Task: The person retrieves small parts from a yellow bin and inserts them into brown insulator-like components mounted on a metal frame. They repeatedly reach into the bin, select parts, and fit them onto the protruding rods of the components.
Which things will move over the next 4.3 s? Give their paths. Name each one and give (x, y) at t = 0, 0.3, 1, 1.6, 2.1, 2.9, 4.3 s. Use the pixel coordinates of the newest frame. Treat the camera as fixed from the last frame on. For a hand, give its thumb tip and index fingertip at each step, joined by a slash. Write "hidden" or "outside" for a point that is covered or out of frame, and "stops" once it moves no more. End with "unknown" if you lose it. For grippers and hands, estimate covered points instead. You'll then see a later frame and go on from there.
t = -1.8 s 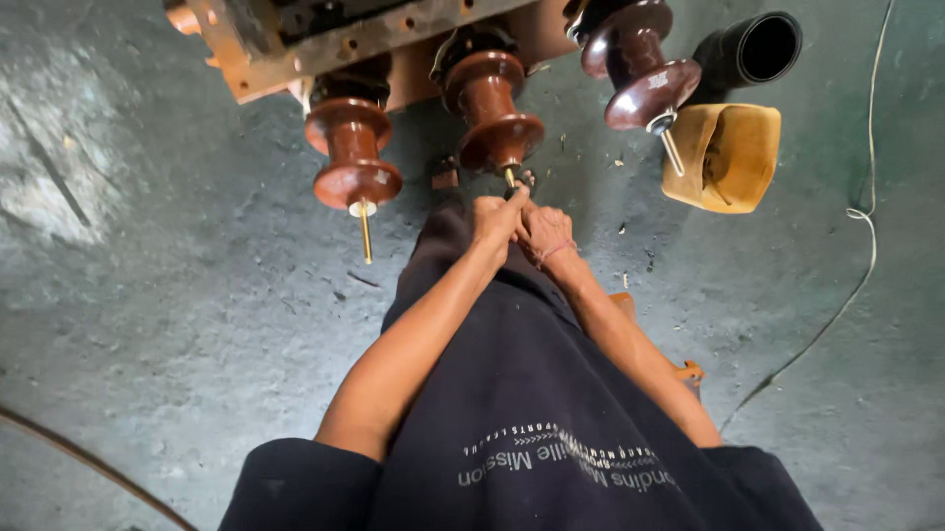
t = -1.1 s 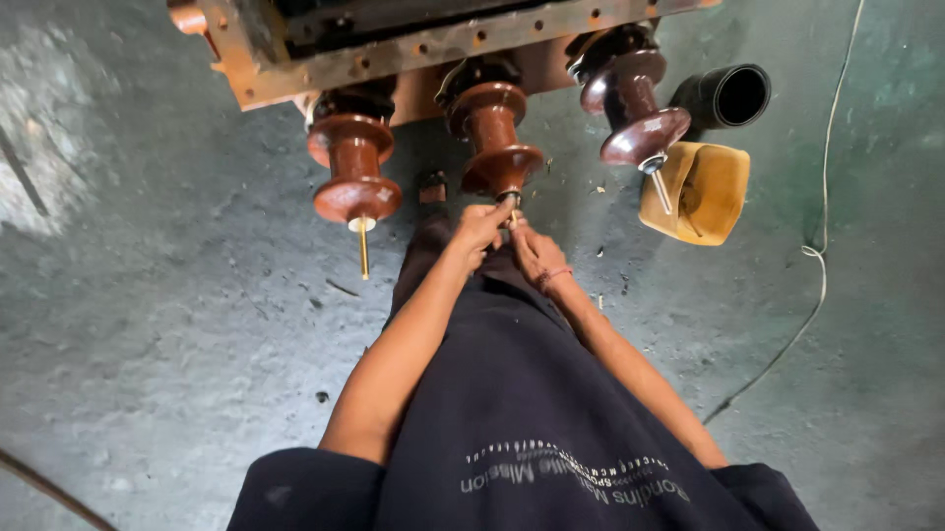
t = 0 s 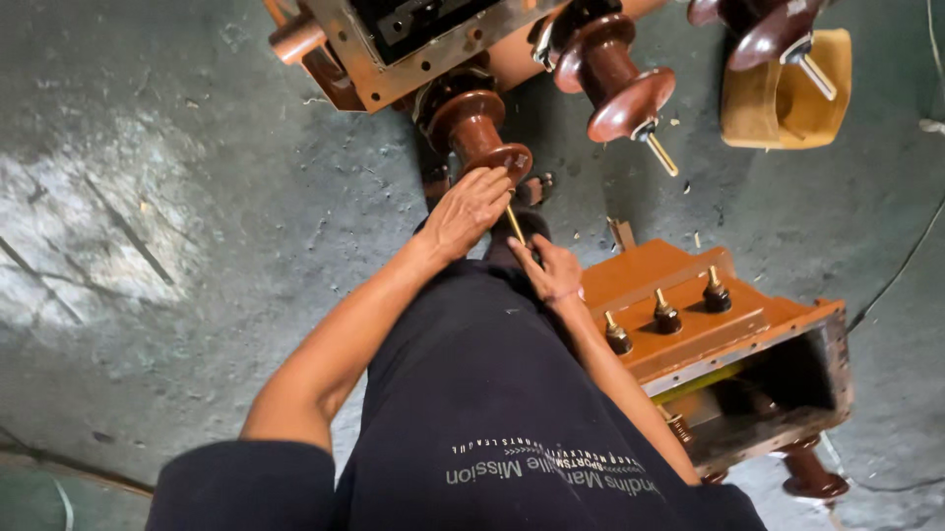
black rubber grommet: hidden hidden hidden (520, 248) (506, 233) hidden hidden
left hand: (496, 209)/(506, 191) (507, 210)/(510, 195) (502, 217)/(503, 211) (500, 228)/(499, 217) (506, 224)/(508, 212) (499, 200)/(511, 212) (803, 115)/(788, 116)
right hand: (523, 241)/(537, 255) (511, 237)/(524, 250) (537, 230)/(540, 237) (524, 253)/(522, 261) (508, 240)/(522, 253) (491, 243)/(508, 248) (762, 216)/(756, 228)

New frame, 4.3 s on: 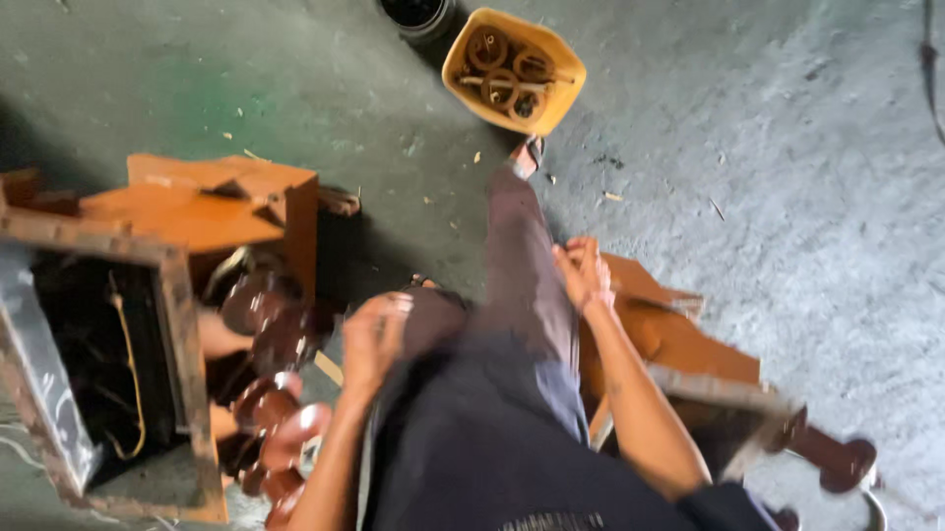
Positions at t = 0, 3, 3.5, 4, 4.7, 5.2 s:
right hand: (553, 249)/(572, 244) (482, 150)/(480, 135) (488, 163)/(477, 154) (477, 185)/(472, 174) (479, 168)/(474, 157) (479, 164)/(475, 153)

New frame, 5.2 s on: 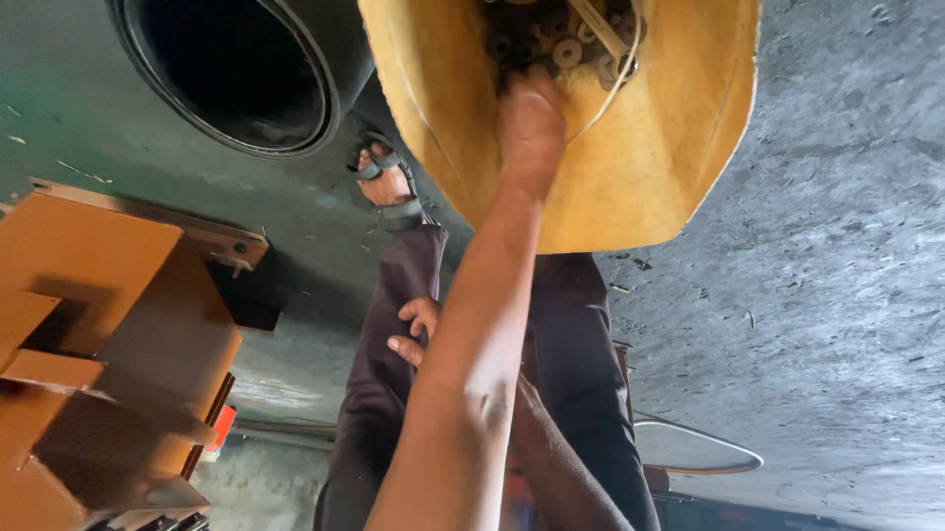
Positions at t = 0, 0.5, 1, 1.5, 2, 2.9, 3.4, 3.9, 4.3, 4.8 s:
black rubber grommet: hidden hidden hidden hidden hidden hidden hidden (550, 117) (468, 340) hidden
left hand: (549, 69)/(548, 78) (569, 42)/(578, 27) outside unknown
right hand: (412, 329)/(411, 294) (438, 308)/(439, 271) (628, 451)/(648, 395) unknown

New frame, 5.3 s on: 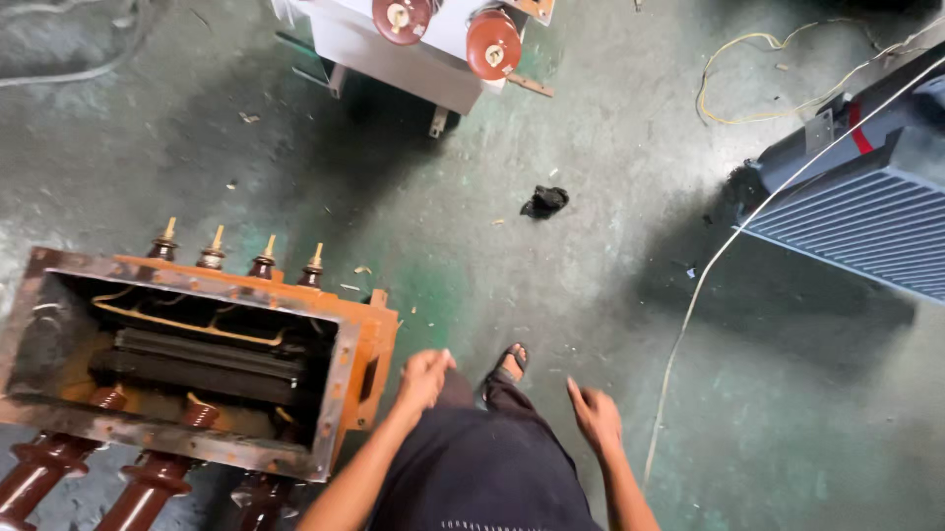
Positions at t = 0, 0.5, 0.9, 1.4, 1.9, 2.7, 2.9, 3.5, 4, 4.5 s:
black rubber grommet: hidden hidden hidden hidden hidden hidden hidden hidden (496, 128) (498, 91)
left hand: (446, 355)/(452, 367) (454, 204)/(456, 214) (454, 131)/(451, 137) (489, 95)/(499, 92) (494, 116)/(492, 113) (483, 126)/(481, 126) (480, 120)/(479, 120) (482, 131)/(481, 131) (482, 145)/(482, 143) (493, 96)/(487, 97)
right hand: (568, 383)/(581, 408) (509, 129)/(525, 155) (495, 91)/(507, 120) (493, 92)/(492, 117) (495, 106)/(507, 118) (486, 107)/(495, 120) (488, 101)/(488, 121) (518, 130)/(499, 150) (502, 132)/(489, 157) (498, 108)/(487, 135)

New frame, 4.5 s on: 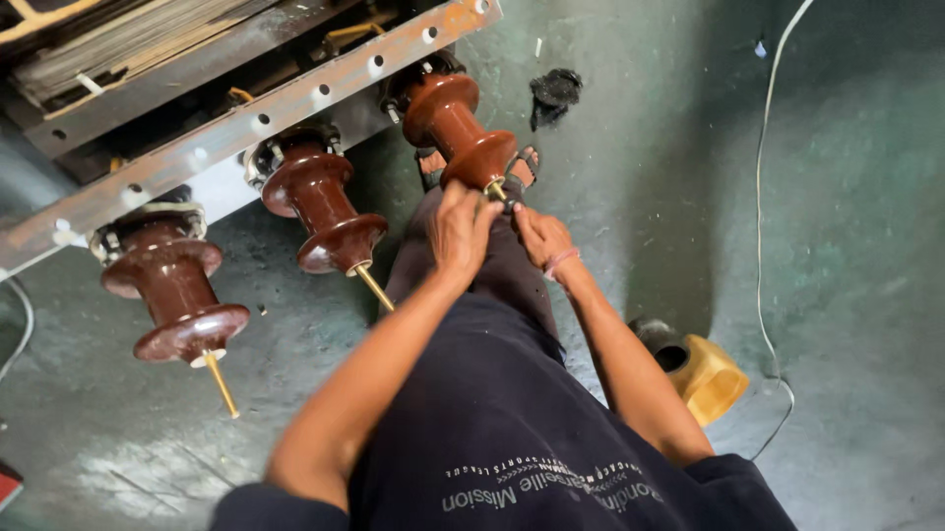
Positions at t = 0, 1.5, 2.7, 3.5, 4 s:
black rubber grommet: (509, 204) (490, 193) stops
black rubber grommet: hidden (430, 328) (414, 331) (383, 335) (406, 311)
left hand: (499, 198)/(488, 198) (389, 286)/(391, 286) (399, 245)/(392, 243) (405, 251)/(403, 248) (403, 249)/(403, 248)
right hand: (510, 199)/(512, 221) (475, 271)/(457, 289) (415, 286)/(435, 282) (395, 281)/(428, 256) (426, 280)/(451, 288)

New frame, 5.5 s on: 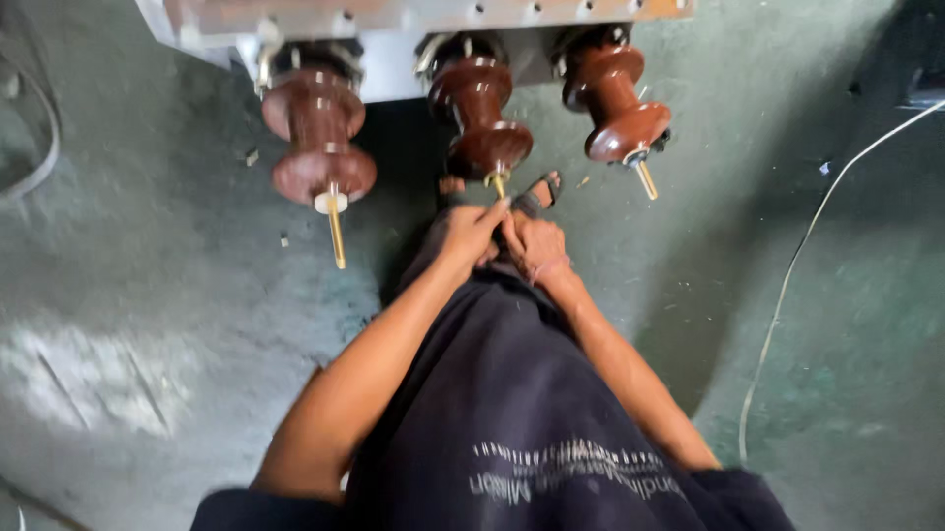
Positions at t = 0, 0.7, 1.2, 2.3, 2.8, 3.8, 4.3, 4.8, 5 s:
black rubber grommet: (505, 204) (496, 184) stops
black rubber grommet: hidden hidden hidden (386, 273) (370, 263) (367, 225) (353, 206) stops
left hand: (506, 204)/(507, 223) (489, 179)/(506, 203) (451, 219)/(490, 227) (377, 210)/(376, 204) (388, 213)/(379, 208) (406, 216)/(422, 228) (385, 208)/(405, 230) (301, 217)/(307, 213) (327, 217)/(334, 195)
right hand: (499, 214)/(514, 227) (516, 218)/(536, 202) (449, 286)/(458, 263) (424, 249)/(441, 253) (421, 259)/(423, 272) (407, 244)/(425, 251) (400, 257)/(418, 265) (539, 181)/(561, 178) (552, 261)/(569, 269)

